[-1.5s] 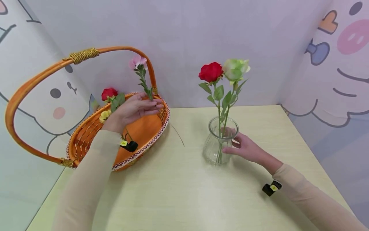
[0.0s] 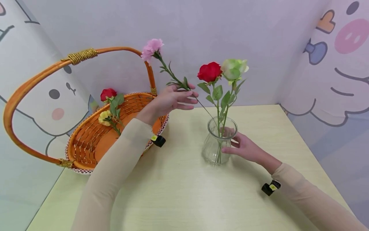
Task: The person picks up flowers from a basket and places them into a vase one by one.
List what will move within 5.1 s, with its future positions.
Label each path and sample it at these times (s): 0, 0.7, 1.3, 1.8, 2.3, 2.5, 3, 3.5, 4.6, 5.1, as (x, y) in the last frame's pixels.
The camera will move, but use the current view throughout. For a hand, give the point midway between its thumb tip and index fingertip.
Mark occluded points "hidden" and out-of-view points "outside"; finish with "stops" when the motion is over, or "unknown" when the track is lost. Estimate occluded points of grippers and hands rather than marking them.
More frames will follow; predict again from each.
pink carnation: (178, 82) (190, 86) (198, 92) (201, 98) (200, 99) (202, 101) (207, 101) stops
left hand: (194, 90) (206, 93) (213, 103) (214, 109) (213, 104) (215, 107) (209, 108) (182, 106) (116, 122) (121, 123)

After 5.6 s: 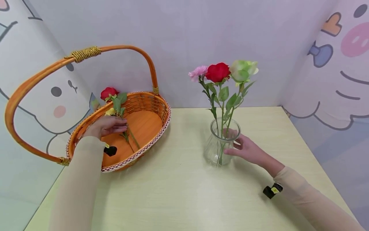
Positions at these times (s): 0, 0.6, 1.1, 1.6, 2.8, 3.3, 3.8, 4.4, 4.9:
red rose: (118, 108) (124, 103) (133, 96) (135, 94) (142, 95) (152, 93) (162, 92) (168, 90) (179, 94)
left hand: (123, 121) (126, 109) (136, 103) (141, 103) (150, 107) (162, 105) (176, 102) (182, 99) (196, 106)

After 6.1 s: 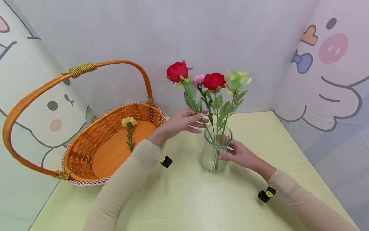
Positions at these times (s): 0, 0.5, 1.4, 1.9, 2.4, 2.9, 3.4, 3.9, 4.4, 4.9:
red rose: (194, 106) (206, 107) (204, 109) stops
yellow carnation: (130, 137) (130, 137) (130, 137) (130, 137) (130, 137) (130, 137) (131, 137) (130, 134) (131, 118) (136, 106)
left hand: (206, 115) (212, 122) (208, 124) (162, 119) (130, 126) (128, 138) (130, 141) (128, 133) (128, 115) (134, 106)

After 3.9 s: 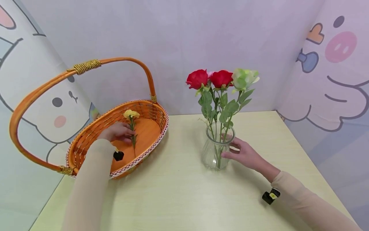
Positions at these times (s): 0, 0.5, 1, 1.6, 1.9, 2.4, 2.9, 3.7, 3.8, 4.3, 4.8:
yellow carnation: (133, 132) (134, 116) (140, 104) (150, 100) (161, 96) (178, 99) (187, 105) (191, 106) (193, 109) (200, 116) (207, 122)
left hand: (131, 130) (131, 113) (137, 104) (151, 101) (161, 98) (181, 101) (192, 106) (198, 111) (200, 114) (202, 123) (207, 129)

